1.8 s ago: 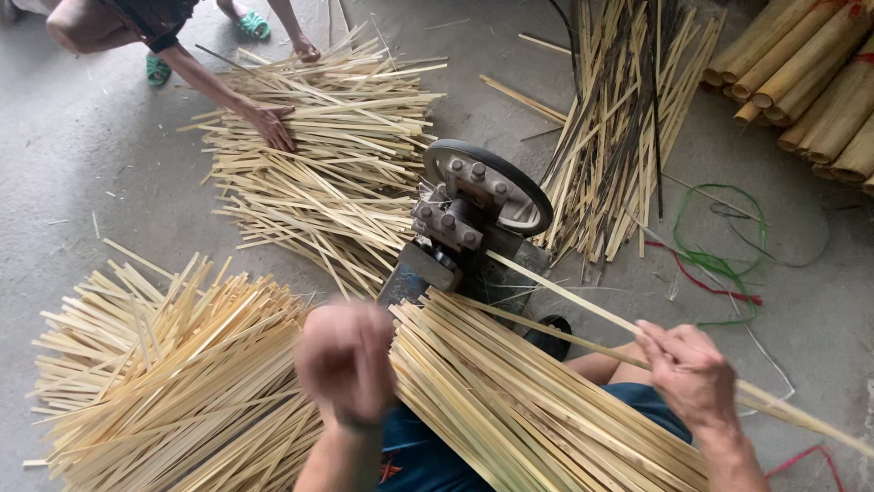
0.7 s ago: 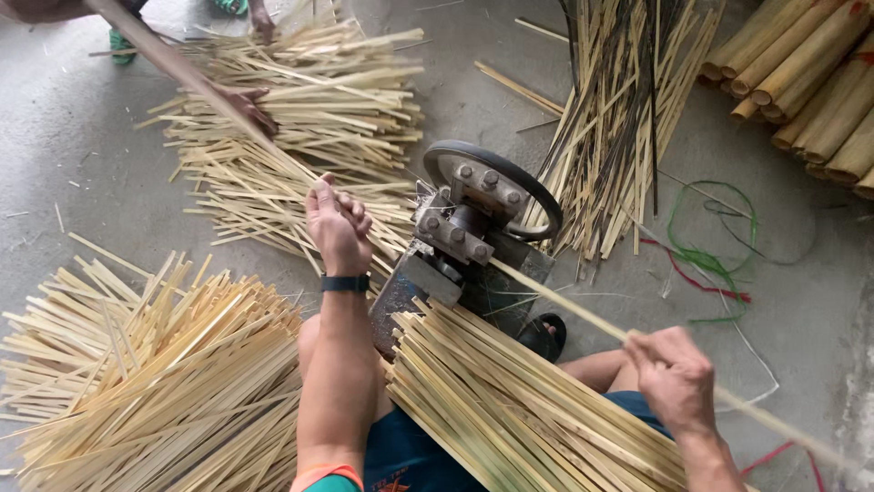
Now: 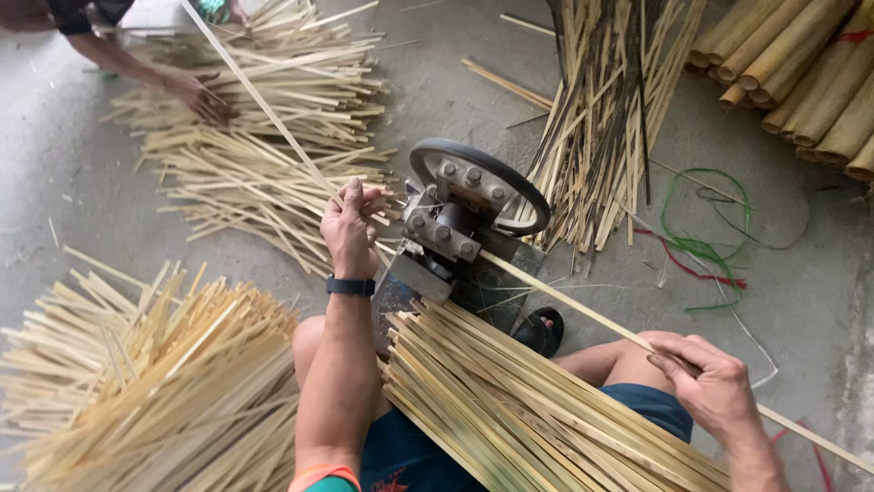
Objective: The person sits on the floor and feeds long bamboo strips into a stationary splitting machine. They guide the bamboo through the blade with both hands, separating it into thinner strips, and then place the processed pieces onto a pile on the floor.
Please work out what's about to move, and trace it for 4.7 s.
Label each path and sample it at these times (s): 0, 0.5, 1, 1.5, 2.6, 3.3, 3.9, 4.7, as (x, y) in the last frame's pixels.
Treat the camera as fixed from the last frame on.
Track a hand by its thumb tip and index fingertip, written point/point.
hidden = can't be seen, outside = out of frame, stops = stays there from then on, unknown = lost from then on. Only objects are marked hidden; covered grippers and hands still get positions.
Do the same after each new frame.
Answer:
bunch of split bamboo strips: (280, 126) (269, 123) (274, 146) (226, 159) (285, 141) (265, 154) (245, 146) (262, 133)
long bamboo strip: (669, 358) (634, 352) (391, 213) hidden hidden hidden hidden hidden
long bamboo strip: hidden hidden hidden (653, 365) (382, 203) hidden hidden hidden
left hand: (350, 182)/(357, 185) (351, 179)/(356, 181) (347, 179)/(361, 183) (292, 189)/(310, 179) (353, 180)/(368, 180) (320, 180)/(338, 179) (317, 179)/(333, 187) (325, 180)/(346, 181)
right hand: (642, 351)/(640, 334) (591, 338)/(587, 321) (608, 391)/(605, 390) (674, 378)/(668, 366) (609, 393)/(606, 383) (627, 392)/(628, 380) (648, 342)/(643, 330) (671, 382)/(666, 368)

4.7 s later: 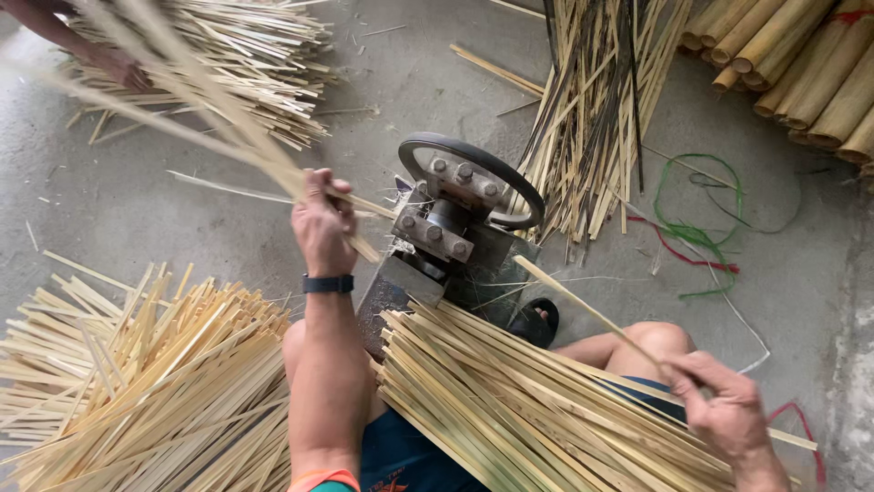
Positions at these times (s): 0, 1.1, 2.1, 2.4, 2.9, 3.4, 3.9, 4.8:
bunch of split bamboo strips: (239, 130) (246, 125) (228, 146) (260, 135) (222, 140) (198, 185) (227, 152) (255, 139)
long bamboo strip: hidden hidden (598, 317) (499, 268) hidden hidden hidden hidden
long bamboo strip: hidden hidden hidden hidden hidden (656, 367) (634, 334) hidden
left hand: (308, 176)/(330, 177) (317, 175)/(336, 177) (319, 178)/(327, 186) (332, 175)/(347, 186) (304, 179)/(325, 179) (274, 193)/(297, 190) (303, 176)/(322, 190) (332, 174)/(338, 173)
right hand: (662, 372)/(658, 358) (614, 378)/(612, 356) (602, 329)/(605, 312) (608, 374)/(607, 362) (614, 386)/(616, 380) (692, 375)/(690, 367) (678, 353)/(673, 348) (665, 346)/(655, 340)

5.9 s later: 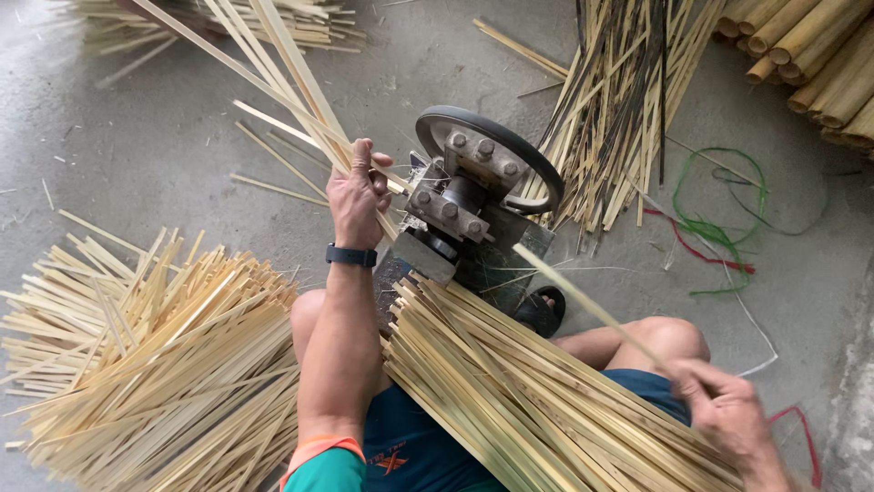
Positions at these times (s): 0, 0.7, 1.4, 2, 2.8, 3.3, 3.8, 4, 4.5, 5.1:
bunch of split bamboo strips: (300, 102) (280, 101) (261, 121) (289, 114) (304, 111) (278, 113) (287, 113) (306, 110) (273, 111) (290, 112)
long bamboo strip: (655, 358) (570, 281) hidden hidden hidden hidden hidden hidden hidden hidden
long bamboo strip: hidden hidden hidden (664, 344) (561, 280) hidden hidden hidden hidden hidden
long bamboo strip: hidden hidden hidden hidden hidden (661, 367) (562, 278) (530, 263) hidden hidden
long bamboo strip: hidden hidden hidden hidden hidden hidden hidden hidden (677, 346) (625, 317)
left hand: (358, 145)/(372, 155) (343, 139)/(354, 148) (307, 148)/(331, 150) (344, 146)/(354, 156) (354, 148)/(371, 159) (326, 144)/(345, 148) (342, 148)/(350, 147) (361, 145)/(378, 156) (328, 142)/(343, 149) (357, 148)/(360, 148)
right hand: (673, 374)/(665, 365) (611, 318)/(615, 303) (664, 341)/(660, 325) (626, 320)/(620, 307) (610, 340)/(619, 324) (686, 368)/(679, 362) (624, 315)/(621, 306) (616, 350)/(617, 335) (688, 359)/(690, 349) (625, 334)/(626, 310)

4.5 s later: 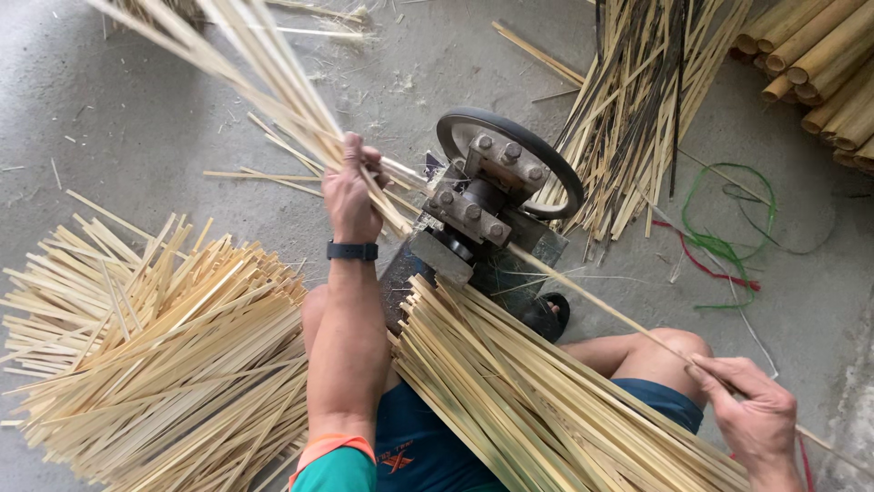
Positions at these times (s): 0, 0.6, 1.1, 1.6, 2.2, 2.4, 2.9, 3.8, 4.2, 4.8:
bunch of split bamboo strips: (294, 102) (311, 104) (323, 103) (288, 109) (295, 105) (294, 105) (308, 114) (284, 106) (311, 105) (322, 104)
long bamboo strip: (683, 358) (633, 326) hidden hidden hidden hidden hidden hidden hidden hidden
long bamboo strip: hidden hidden hidden hidden (655, 381) (683, 366) (647, 336) hidden hidden hidden
long bamboo strip: hidden hidden hidden hidden hidden hidden hidden (689, 350) (569, 283) hidden
left hand: (346, 136)/(360, 143) (375, 144)/(377, 144) (379, 142)/(381, 141) (352, 139)/(358, 149) (357, 137)/(362, 146) (356, 137)/(359, 137) (380, 148)/(365, 143) (341, 138)/(353, 144) (368, 143)/(374, 146) (367, 137)/(379, 148)
right hand: (694, 372)/(696, 361) (632, 343)/(633, 319) (611, 387)/(612, 379) (656, 389)/(656, 377) (650, 381)/(653, 367) (690, 375)/(688, 360) (633, 340)/(631, 319) (695, 354)/(699, 340) (618, 333)/(632, 301) (677, 385)/(668, 372)

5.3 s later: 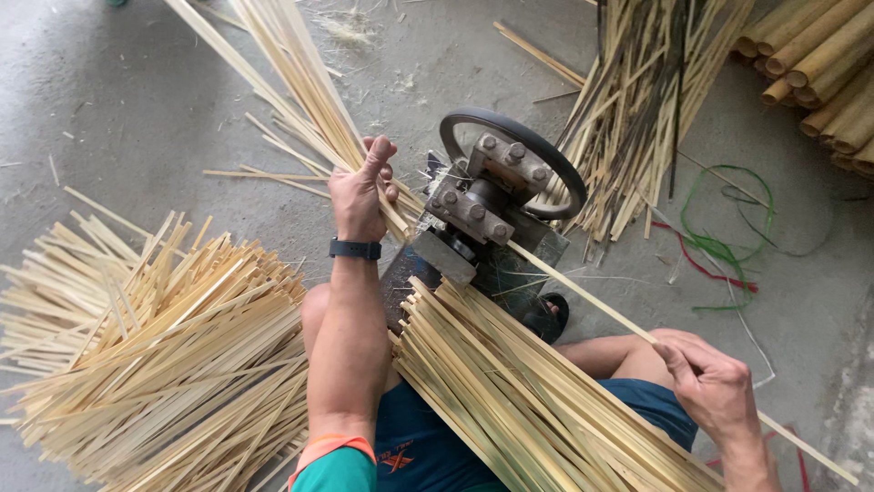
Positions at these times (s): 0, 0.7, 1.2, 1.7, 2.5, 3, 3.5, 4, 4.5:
bunch of split bamboo strips: (317, 102) (330, 102) (335, 105) (279, 103) (325, 103) (313, 104) (332, 106) (336, 101) (328, 100)
long bamboo strip: hidden hidden hidden (656, 388) (559, 280) hidden hidden hidden hidden
long bamboo strip: hidden hidden hidden hidden hidden (692, 369) (596, 301) hidden hidden
left hand: (377, 141)/(376, 141) (391, 147)/(381, 144) (387, 143)/(388, 143) (337, 139)/(349, 144) (382, 147)/(383, 144) (359, 142)/(368, 150) (382, 147)/(384, 148) (390, 145)/(391, 152) (375, 143)/(381, 147)
right hand: (664, 343)/(662, 336) (621, 335)/(620, 318) (620, 396)/(618, 392) (664, 395)/(659, 384) (608, 362)/(609, 354) (700, 381)/(696, 362) (646, 345)/(650, 326) (617, 396)/(622, 399) (712, 403)/(711, 389)

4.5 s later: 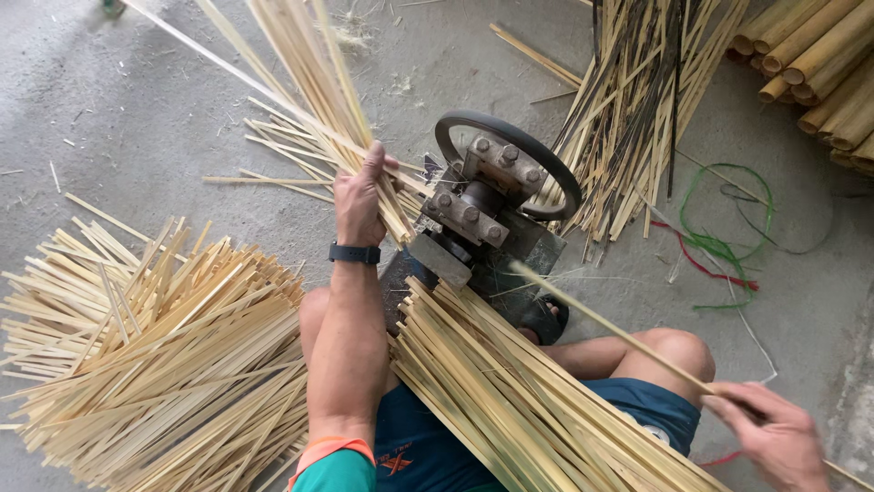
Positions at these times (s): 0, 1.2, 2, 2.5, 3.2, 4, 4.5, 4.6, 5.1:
bunch of split bamboo strips: (325, 102) (336, 100) (298, 103) (321, 108) (283, 111) (313, 104) (310, 102) (288, 106) (293, 114)
long bamboo strip: (690, 379) (543, 271) hidden hidden hidden hidden hidden hidden hidden
long bamboo strip: hidden hidden hidden hidden (675, 354) (559, 280) hidden hidden hidden
long bamboo strip: hidden hidden hidden hidden hidden hidden (673, 377) (686, 372) (679, 356)
left hand: (373, 145)/(379, 149) (394, 150)/(388, 146) (362, 144)/(365, 149) (383, 146)/(380, 144) (349, 145)/(345, 141) (382, 152)/(383, 152) (362, 141)/(372, 147) (348, 144)/(353, 146) (368, 154)/(359, 145)
right hand: (711, 404)/(709, 389) (609, 393)/(605, 388) (623, 330)/(621, 317) (609, 386)/(605, 378) (658, 345)/(657, 330) (623, 347)/(632, 343) (695, 391)/(683, 378) (704, 379)/(697, 369) (671, 356)/(669, 338)

